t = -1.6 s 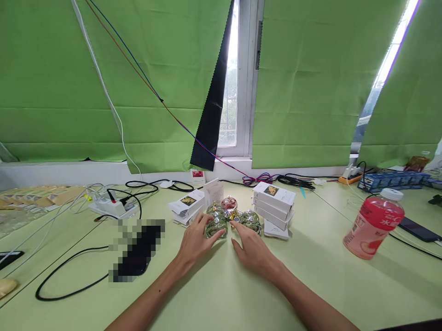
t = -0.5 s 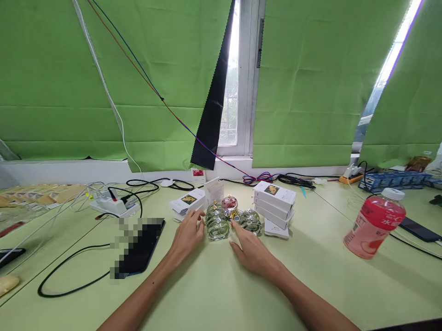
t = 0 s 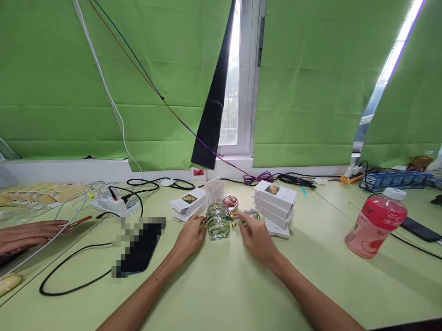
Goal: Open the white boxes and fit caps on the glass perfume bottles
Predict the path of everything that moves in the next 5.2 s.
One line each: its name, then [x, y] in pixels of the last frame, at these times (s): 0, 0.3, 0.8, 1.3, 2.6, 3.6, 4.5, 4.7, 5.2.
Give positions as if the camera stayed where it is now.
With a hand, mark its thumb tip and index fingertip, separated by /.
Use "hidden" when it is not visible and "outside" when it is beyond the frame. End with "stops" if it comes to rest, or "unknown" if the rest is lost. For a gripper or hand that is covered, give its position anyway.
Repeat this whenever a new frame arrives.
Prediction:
left hand: [204, 226]/[207, 223] [201, 223]/[205, 219] [214, 220]/[213, 221] [218, 223]/[218, 223] [226, 230]/[224, 225] stops
right hand: [242, 224]/[235, 214] [250, 214]/[245, 213] [245, 232]/[250, 241] [253, 239]/[253, 244] [233, 218]/[232, 219] [228, 222]/[222, 217] [227, 221]/[220, 219] stops

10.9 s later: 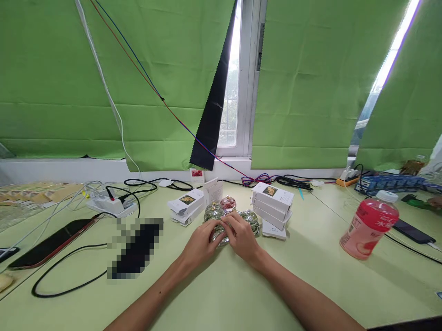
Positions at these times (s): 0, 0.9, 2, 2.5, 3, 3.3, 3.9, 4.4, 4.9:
right hand: [225, 223]/[219, 225] [226, 223]/[221, 222] [225, 222]/[222, 222] [223, 225]/[223, 221] [224, 223]/[221, 221] [225, 222]/[222, 222] [224, 222]/[225, 224] [223, 222]/[225, 224] [234, 216]/[231, 215]

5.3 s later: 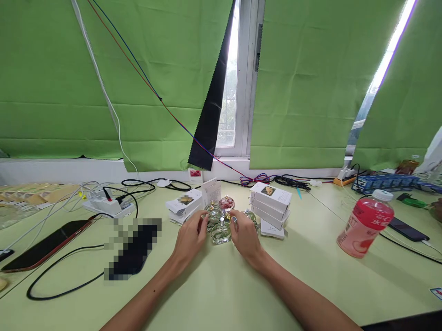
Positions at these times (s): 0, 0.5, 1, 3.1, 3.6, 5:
left hand: [207, 219]/[209, 216] [213, 221]/[213, 224] [224, 232]/[215, 224] [221, 232]/[216, 227] [221, 233]/[217, 227] [217, 229]/[219, 223]
right hand: [234, 220]/[227, 215] [230, 223]/[225, 219] [237, 228]/[226, 225] [236, 227]/[225, 223] [234, 217]/[227, 217] [227, 224]/[222, 225]

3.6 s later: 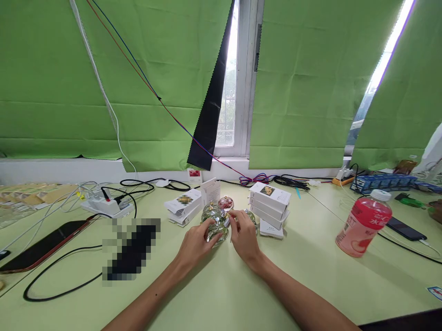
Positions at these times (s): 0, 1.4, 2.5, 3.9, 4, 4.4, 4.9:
left hand: [220, 233]/[216, 227] [216, 229]/[218, 223] [212, 216]/[214, 215] [218, 223]/[218, 211] [219, 224]/[220, 212] [220, 227]/[223, 214] [221, 228]/[224, 217]
right hand: [233, 217]/[227, 217] [226, 224]/[222, 225] [228, 223]/[222, 220] [224, 225]/[219, 227] stops

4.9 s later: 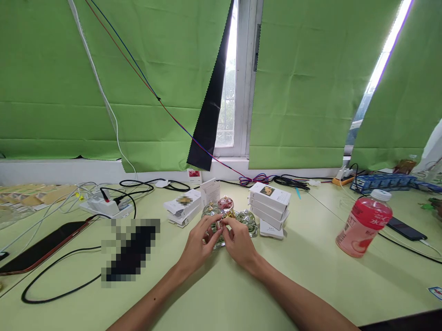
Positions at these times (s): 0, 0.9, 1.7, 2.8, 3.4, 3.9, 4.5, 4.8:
left hand: [221, 229]/[224, 218] [221, 230]/[222, 215] [219, 231]/[218, 215] [221, 231]/[221, 219] [221, 232]/[223, 220] [222, 233]/[223, 236] stops
right hand: [225, 227]/[218, 227] [226, 223]/[219, 223] [221, 227]/[214, 219] [221, 227]/[214, 219] [220, 226]/[215, 221] [222, 225]/[216, 220] [221, 225]/[217, 217] [223, 225]/[215, 221]

